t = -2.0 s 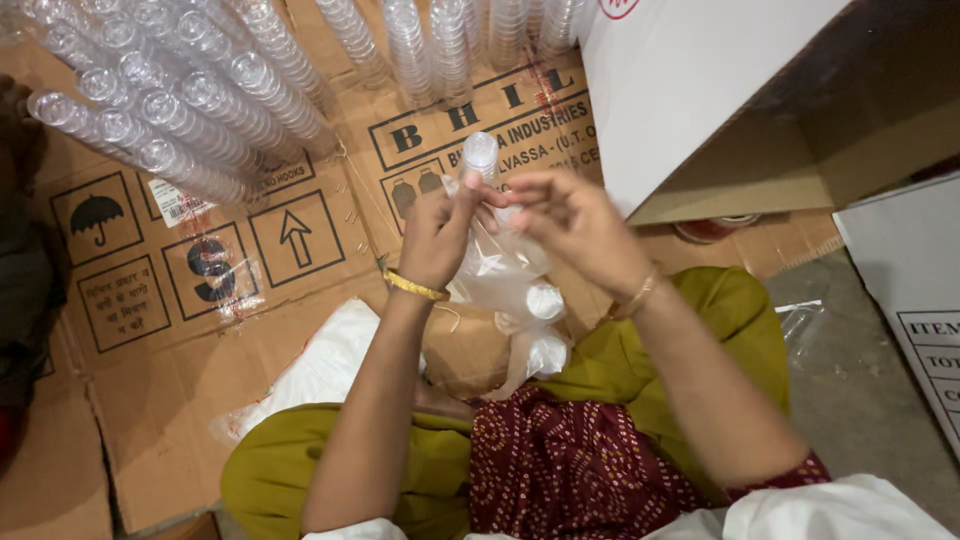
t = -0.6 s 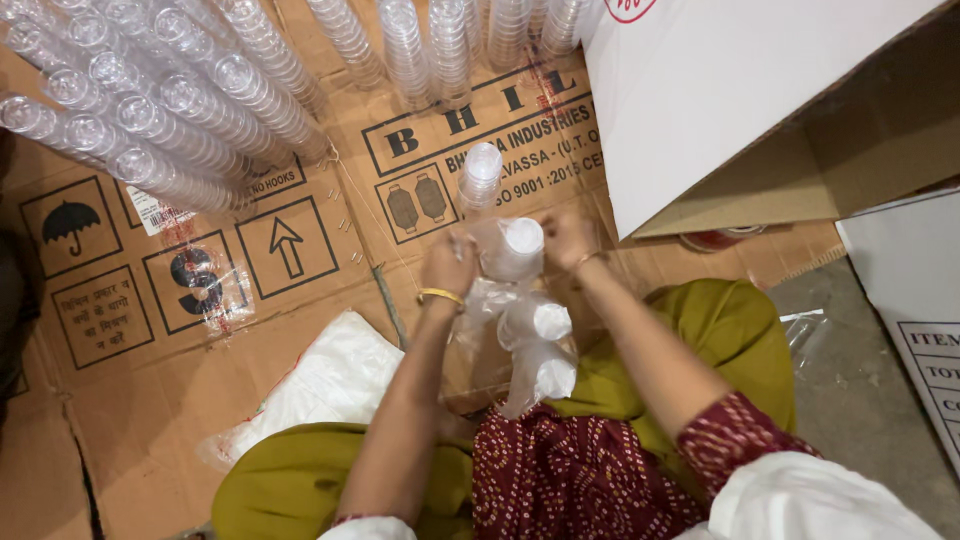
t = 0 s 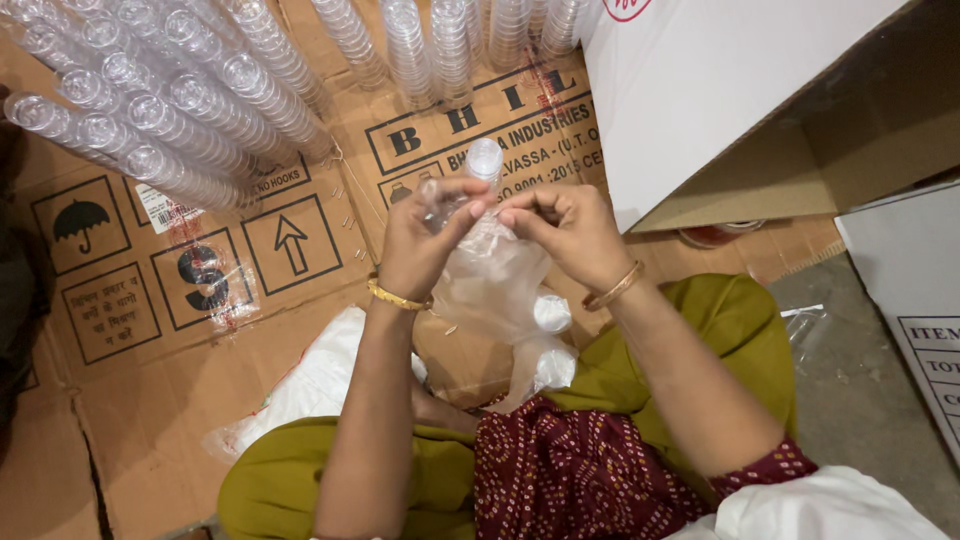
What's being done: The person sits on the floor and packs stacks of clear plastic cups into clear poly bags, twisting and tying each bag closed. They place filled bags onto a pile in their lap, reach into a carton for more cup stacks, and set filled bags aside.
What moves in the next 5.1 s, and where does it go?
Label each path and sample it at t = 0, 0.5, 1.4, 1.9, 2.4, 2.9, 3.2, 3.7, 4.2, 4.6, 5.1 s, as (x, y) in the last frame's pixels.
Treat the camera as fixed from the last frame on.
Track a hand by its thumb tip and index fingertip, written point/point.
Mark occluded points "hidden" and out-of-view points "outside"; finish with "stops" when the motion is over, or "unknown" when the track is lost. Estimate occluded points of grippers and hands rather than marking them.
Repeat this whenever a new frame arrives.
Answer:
stack of clear cups: (482, 165) (482, 165) (516, 255) (514, 294) stops
stack of clear cups: (451, 48) (451, 48) (451, 48) (451, 48) (451, 35) (526, 203) (533, 203) (533, 203) (533, 203) (533, 223) (557, 271)
stack of clear cups: (408, 52) (408, 52) (408, 52) (408, 52) (407, 56) (494, 171) stops
clear poly bag: (487, 273) (493, 260) (474, 339) (451, 354) (426, 203) (403, 214) (446, 229) (491, 244) (514, 233) (538, 235) (560, 277)
left hand: (475, 201)/(478, 191) (480, 206)/(489, 192) (502, 267)/(495, 276) (491, 277)/(486, 252) (440, 97)/(392, 52) (491, 209)/(481, 164) (462, 185)/(449, 166) (493, 209)/(505, 201) (499, 213)/(517, 211) (494, 215)/(500, 227) (515, 264)/(518, 259)
right hand: (505, 215)/(497, 209) (513, 185)/(499, 181) (514, 254)/(511, 240) (523, 247)/(515, 243) (432, 76)/(461, 18) (532, 228)/(536, 196) (550, 221)/(546, 176) (514, 229)/(510, 209) (556, 197)/(545, 197) (543, 205)/(544, 202) (555, 234)/(538, 248)

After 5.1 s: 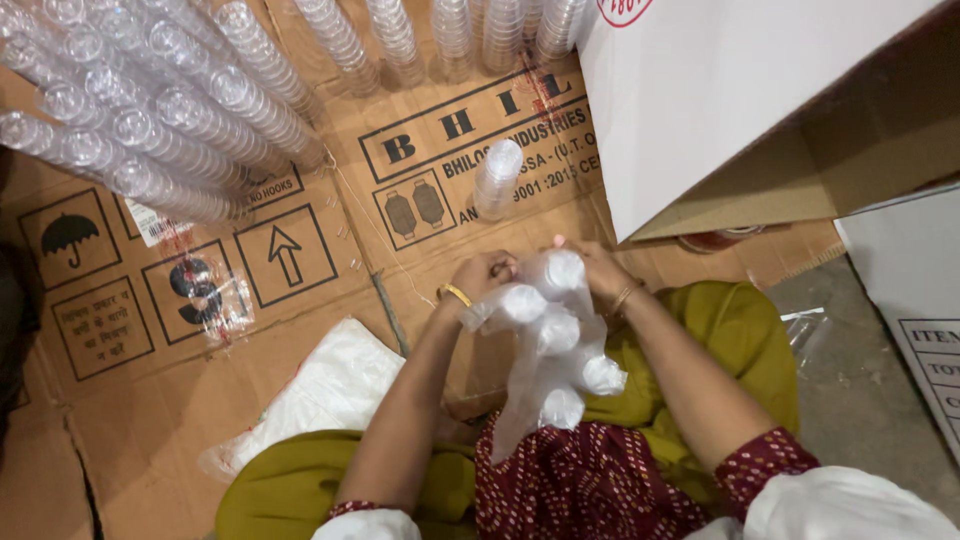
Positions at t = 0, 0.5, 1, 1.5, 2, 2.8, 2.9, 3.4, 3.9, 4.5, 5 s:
bunch of translucent poly bags: hidden hidden hidden hidden hidden (331, 300) (332, 289) (414, 216) (447, 264) (505, 286) (513, 298)
left hand: (513, 267)/(516, 262) (358, 323)/(346, 337) (338, 332)/(333, 326) (369, 305)/(351, 313) (341, 322)/(323, 317) (336, 306)/(316, 304) (337, 288)/(322, 284) (322, 224)/(338, 203) (396, 280)/(370, 212) (472, 205)/(467, 209) (483, 201)/(491, 205)
right hand: (552, 237)/(536, 252) (556, 210)/(547, 225) (562, 205)/(554, 227) (558, 201)/(542, 222) (553, 201)/(539, 226) (551, 210)/(540, 231) (553, 208)/(541, 229) (551, 170)/(511, 177) (477, 211)/(483, 215) (507, 209)/(504, 208) (521, 193)/(514, 196)

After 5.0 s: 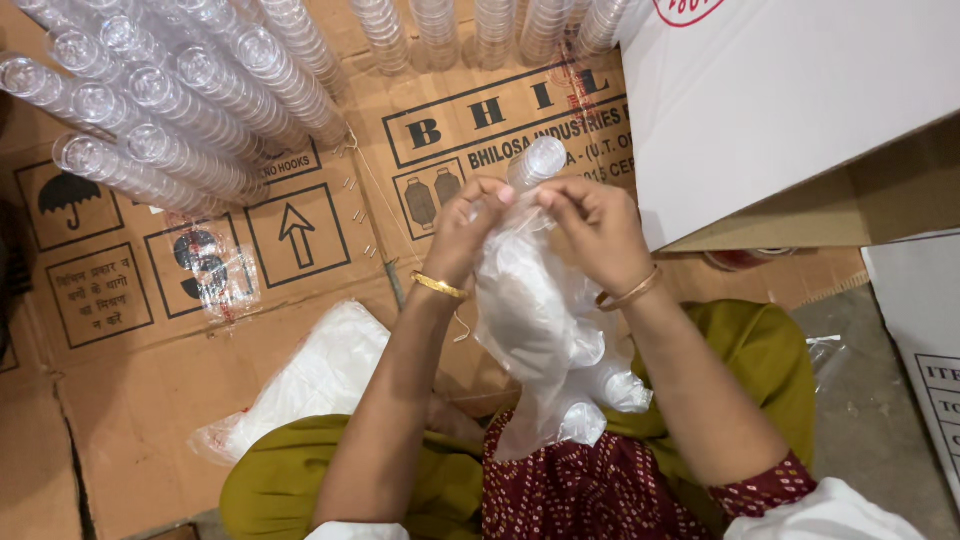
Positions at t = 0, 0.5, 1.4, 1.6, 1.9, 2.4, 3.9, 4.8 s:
stack of clear cups: (534, 168) (526, 189) (532, 306) stops
stack of clear cups: (294, 90) (294, 90) (294, 90) (287, 88) (322, 86) (552, 199) (779, 223) (904, 301)
stack of clear cups: (199, 165) (199, 165) (199, 165) (199, 165) (199, 165) (199, 165) (450, 174) (451, 195)
bunch of translucent poly bags: (528, 297) (501, 298) (451, 298) (394, 221) (397, 226) (420, 271) (471, 278) (365, 365)
thin white string: (450, 312) (450, 312) (450, 312) (450, 312) (450, 312) (461, 170) (520, 164) (399, 354)
left hand: (506, 194)/(514, 199) (499, 206)/(493, 193) (446, 227)/(440, 221) (342, 129)/(300, 121) (364, 123)/(299, 112) (379, 191)/(367, 183) (456, 201)/(445, 168) (347, 260)/(348, 246)
right hand: (547, 190)/(539, 192) (525, 176)/(525, 166) (520, 267)/(516, 274) (527, 255)/(517, 250) (537, 234)/(527, 220) (522, 234)/(522, 187) (621, 233)/(645, 164) (688, 254)/(737, 177)

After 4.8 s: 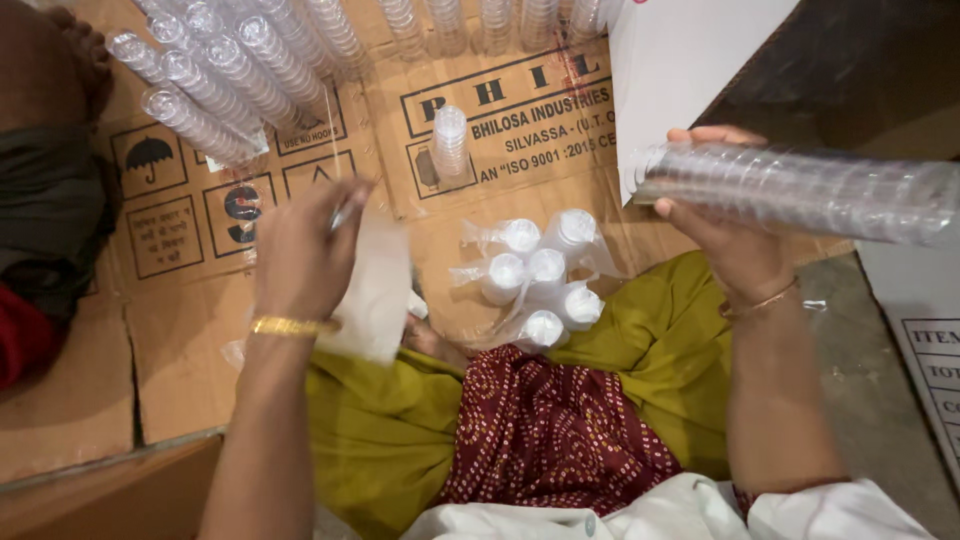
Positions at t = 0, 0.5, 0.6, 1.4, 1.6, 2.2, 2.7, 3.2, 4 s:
stack of clear cups: (795, 192) (791, 196) (791, 191) (667, 141) (644, 137) (593, 133) (516, 170) (513, 201) (522, 191)
bunch of translucent poly bags: (372, 288) (328, 479) (304, 515) (298, 523) (296, 524) (351, 514) (403, 394) (441, 308) (461, 311)
thin white string: (402, 287) (355, 363) (355, 400) (346, 434) (346, 434) (377, 389) hidden hidden hidden
left hand: (361, 196)/(363, 187) (348, 397)/(363, 379) (334, 458)/(353, 441) (381, 538)/(370, 535) (351, 422)/(320, 429) (366, 440)/(365, 422) (351, 419)/(349, 389) (474, 218)/(467, 207) (523, 225)/(504, 173)
right hand: (659, 206)/(701, 135) (653, 213)/(689, 145) (656, 212)/(693, 144) (597, 194)/(605, 133) (592, 190)/(596, 133) (564, 186)/(563, 133) (516, 217)/(501, 188) (513, 237)/(492, 201) (527, 204)/(524, 162)

